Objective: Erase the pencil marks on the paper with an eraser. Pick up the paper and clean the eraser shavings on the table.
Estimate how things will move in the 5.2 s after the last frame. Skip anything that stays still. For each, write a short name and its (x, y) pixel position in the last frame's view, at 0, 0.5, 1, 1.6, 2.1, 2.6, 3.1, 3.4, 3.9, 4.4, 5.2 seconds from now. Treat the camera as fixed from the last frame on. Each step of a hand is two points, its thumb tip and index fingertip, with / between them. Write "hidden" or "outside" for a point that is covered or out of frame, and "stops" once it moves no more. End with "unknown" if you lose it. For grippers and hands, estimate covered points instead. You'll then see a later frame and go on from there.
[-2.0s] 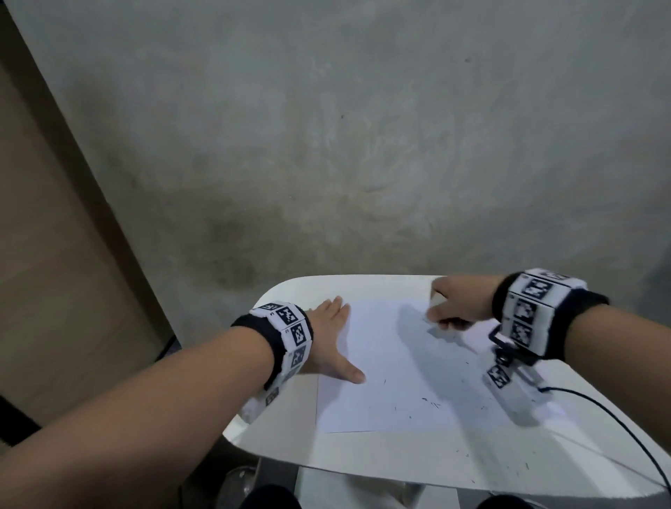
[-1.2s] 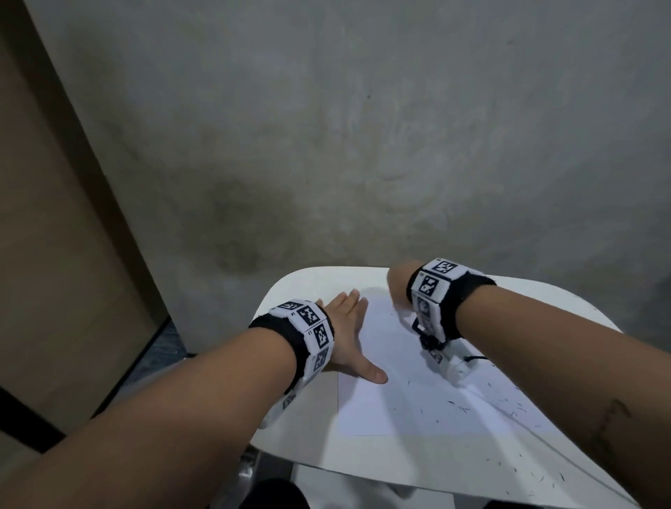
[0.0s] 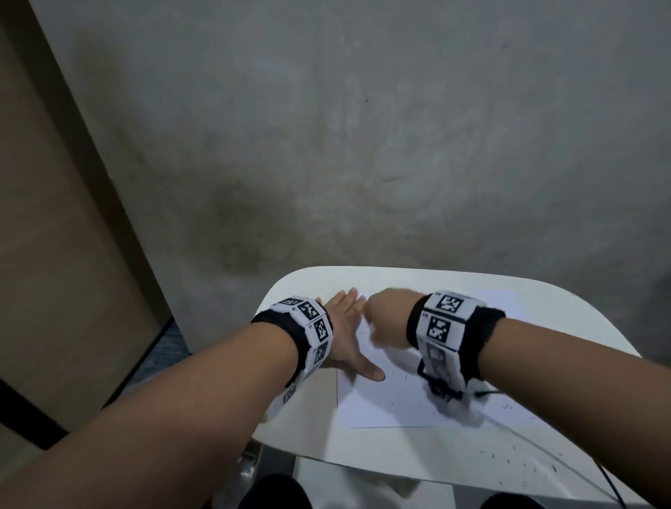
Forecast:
white sheet of paper: (417, 365) (417, 365) (417, 365) (446, 364) (475, 293) (505, 281) (504, 262) (495, 258) (465, 289) (466, 223) (278, 214)
dark eraser shavings: (458, 404) (458, 404) (458, 404) (458, 404) (482, 353) (556, 402) stops
left hand: (378, 378)/(364, 294) (379, 375)/(363, 294) (384, 352)/(361, 295) (344, 317)/(333, 297) (345, 246)/(339, 239) (356, 266)/(371, 247) (358, 270)/(360, 269) (366, 281)/(369, 272) (344, 289)/(344, 288) (321, 251)/(338, 256) (235, 245)/(242, 256)
right hand: (377, 335)/(384, 331) (432, 314)/(443, 312) (555, 313)/(574, 316) (508, 336)/(519, 311) (550, 263)/(539, 248) (581, 291)/(574, 273) (582, 302)/(569, 289) (568, 304)/(555, 293) (535, 318)/(530, 317) (545, 274)/(536, 286) (370, 336)/(369, 322)

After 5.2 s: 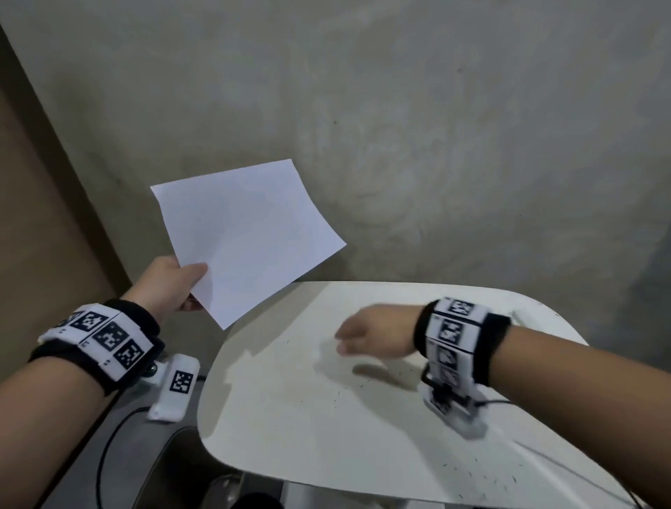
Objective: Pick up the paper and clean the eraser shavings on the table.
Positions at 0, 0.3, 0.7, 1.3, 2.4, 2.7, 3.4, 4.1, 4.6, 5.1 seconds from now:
white sheet of paper: (243, 235) (235, 245) (269, 251) (254, 223) (326, 304) (308, 293) (327, 324) (368, 330) (380, 334) (380, 334)
dark eraser shavings: (383, 390) (383, 390) (383, 390) (383, 390) (383, 390) (383, 390) (383, 390) (374, 412) (408, 402) (392, 411)
left hand: (205, 266)/(212, 277) (203, 275)/(210, 290) (232, 275)/(240, 284) (217, 256)/(227, 269) (257, 305)/(259, 316) (241, 296)/(250, 300) (263, 320)/(259, 294) (330, 356)/(332, 304) (327, 340)/(330, 308) (344, 337)/(350, 315)
right hand: (336, 352)/(338, 338) (295, 397)/(279, 348) (337, 334)/(350, 325) (311, 366)/(308, 325) (358, 417)/(359, 390) (291, 457)/(275, 398) (439, 405)/(445, 379) (386, 434)/(388, 366) outside/(588, 481) (382, 447)/(415, 354)

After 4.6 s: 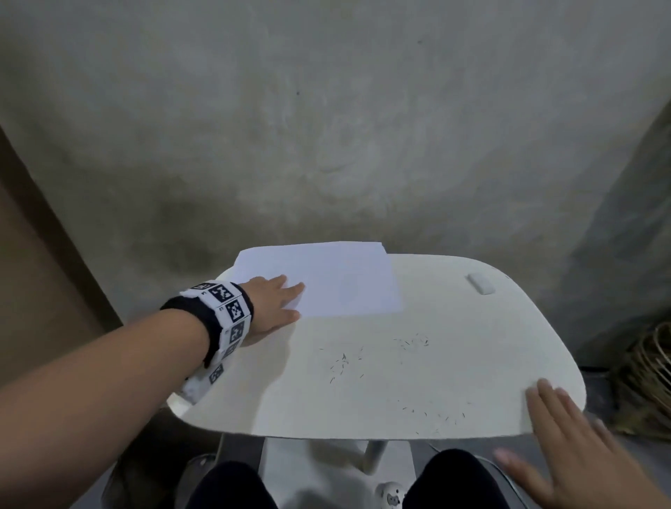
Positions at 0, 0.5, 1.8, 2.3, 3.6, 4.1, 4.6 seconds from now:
dark eraser shavings: (372, 359) (355, 363) (342, 369) (342, 369) (335, 382) (345, 371) (345, 371)
left hand: (296, 310)/(298, 280) (312, 306)/(318, 286) (311, 415)/(311, 348) (328, 424)/(315, 344) (292, 315)/(284, 284) (285, 441)/(228, 369) (264, 452)/(279, 406)
right hand: (485, 443)/(526, 413) (343, 390)/(376, 312) (399, 354)/(417, 319) (443, 384)/(464, 333) (334, 390)/(328, 339) (434, 471)/(468, 434) (408, 448)/(441, 392)

